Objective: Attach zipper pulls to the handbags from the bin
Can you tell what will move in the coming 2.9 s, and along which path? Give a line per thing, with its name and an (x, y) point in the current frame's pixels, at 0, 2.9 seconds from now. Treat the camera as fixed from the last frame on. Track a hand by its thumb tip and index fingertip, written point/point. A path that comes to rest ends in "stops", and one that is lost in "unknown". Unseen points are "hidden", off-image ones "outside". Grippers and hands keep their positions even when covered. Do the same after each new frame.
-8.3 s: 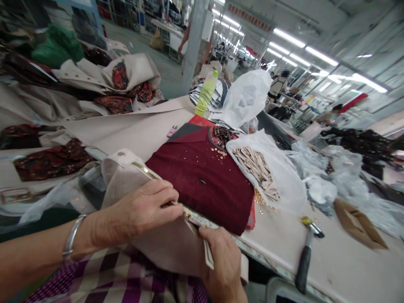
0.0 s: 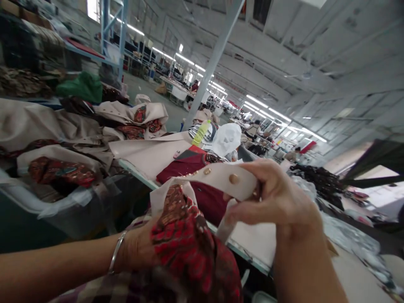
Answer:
beige handbag with patterned lining: (189, 227) (139, 228)
right hand: (224, 221)/(223, 204) (151, 241)/(149, 242)

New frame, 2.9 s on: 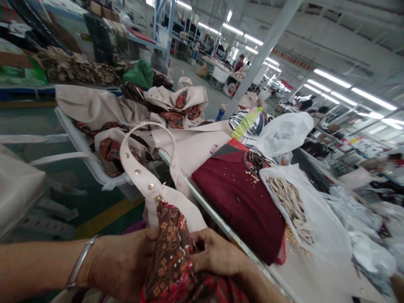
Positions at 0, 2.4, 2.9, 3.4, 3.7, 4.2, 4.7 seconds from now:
beige handbag with patterned lining: (170, 244) hidden hidden (165, 239) (159, 237) (161, 237) (181, 228)
beige zipper pull strip: hidden hidden hidden (217, 187) (185, 200) (185, 204) (221, 231)
right hand: (182, 281)/(180, 269) (273, 180)/(274, 184) unknown

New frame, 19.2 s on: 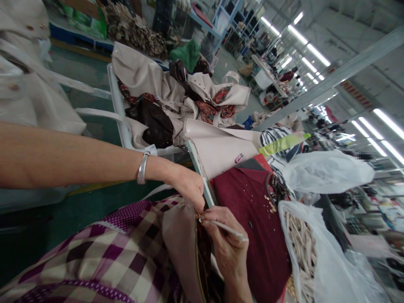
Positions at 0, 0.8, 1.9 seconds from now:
beige handbag with patterned lining: (189, 248) (193, 252) (207, 282)
beige zipper pull strip: (226, 228) (227, 247) hidden
left hand: (199, 212)/(190, 208) (199, 214)/(191, 207) (220, 214)/(213, 207)
right hand: (206, 219)/(203, 221) (207, 232)/(203, 236) (212, 267)/(204, 258)

